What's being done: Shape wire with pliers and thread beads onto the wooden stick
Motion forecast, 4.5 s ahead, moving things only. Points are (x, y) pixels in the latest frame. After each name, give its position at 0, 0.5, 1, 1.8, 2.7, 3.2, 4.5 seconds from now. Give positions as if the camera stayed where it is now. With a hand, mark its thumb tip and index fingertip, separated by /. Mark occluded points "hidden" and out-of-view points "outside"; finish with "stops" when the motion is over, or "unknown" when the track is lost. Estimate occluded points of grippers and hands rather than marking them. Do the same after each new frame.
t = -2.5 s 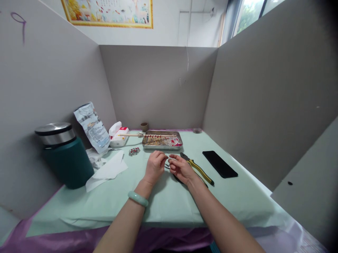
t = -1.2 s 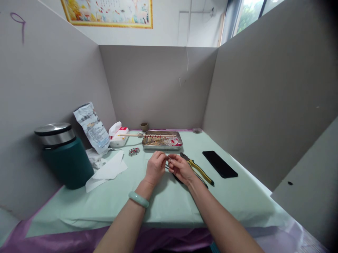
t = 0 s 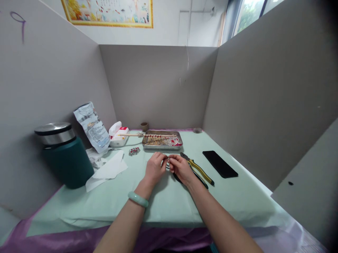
thin metal wire with bead: (168, 157) (170, 157) (170, 158) (169, 162) (167, 164) (167, 163) (168, 161)
right hand: (170, 159)/(170, 157) (172, 156)/(172, 156) (172, 158)/(171, 158) (172, 158)/(170, 157) (166, 162)/(166, 166) (167, 161)/(168, 165) (168, 160)/(169, 163)

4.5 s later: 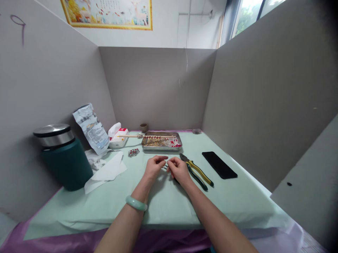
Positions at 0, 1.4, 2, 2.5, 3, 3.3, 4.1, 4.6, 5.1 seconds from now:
small dark-handled needle-nose pliers: (169, 171) (169, 171) (169, 171) (169, 171) (169, 171) (171, 174) (173, 160) (170, 165) (169, 164)
left hand: (166, 162)/(168, 158) (167, 159)/(168, 161) (168, 160)/(166, 162) (165, 159)/(165, 161) (163, 158)/(164, 160) (163, 158)/(165, 159) (162, 156)/(163, 159) stops
right hand: (168, 161)/(169, 165) (168, 164)/(167, 165) (168, 164)/(167, 166) (168, 166)/(166, 166) (172, 171)/(173, 169) (174, 175)/(175, 174) (178, 156)/(172, 156) (171, 165)/(168, 164) (171, 164)/(170, 166)

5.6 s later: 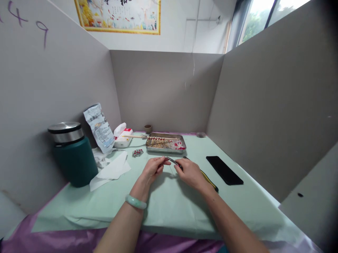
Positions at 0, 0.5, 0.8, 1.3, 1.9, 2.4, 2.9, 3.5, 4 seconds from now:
small dark-handled needle-nose pliers: (177, 164) (177, 163) (177, 163) (175, 162) (174, 162) (175, 162) (168, 169) (178, 158) (178, 156)
left hand: (166, 156)/(170, 164) (166, 155)/(170, 165) (166, 155)/(170, 164) (166, 156)/(168, 165) (166, 156)/(168, 165) (162, 154)/(164, 155) (166, 156)/(166, 156) (169, 162)/(169, 163) (171, 162)/(171, 164)
right hand: (176, 166)/(175, 166) (177, 165)/(174, 164) (177, 165)/(176, 166) (177, 164)/(176, 167) (176, 164)/(176, 169) (176, 164)/(176, 170) (168, 167)/(165, 168) (174, 159)/(173, 158) (175, 157)/(174, 155)

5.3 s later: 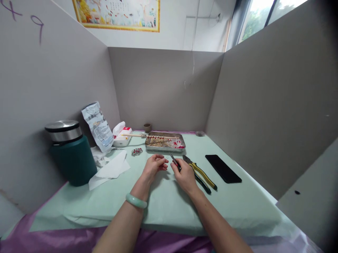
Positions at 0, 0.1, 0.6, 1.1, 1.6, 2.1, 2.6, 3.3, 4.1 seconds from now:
left hand: (167, 159)/(163, 158) (168, 159)/(163, 158) (170, 162)/(166, 158) (167, 161)/(164, 158) (166, 160)/(163, 158) (166, 159)/(164, 158) (166, 159)/(164, 159) (170, 162)/(168, 164) (169, 163)/(168, 164)
right hand: (173, 164)/(172, 163) (172, 165)/(171, 164) (173, 167)/(172, 169) (173, 168)/(172, 168) (173, 168)/(172, 168) (172, 168)/(170, 167) (173, 169)/(172, 167) (173, 169)/(172, 170) (174, 167)/(173, 173)

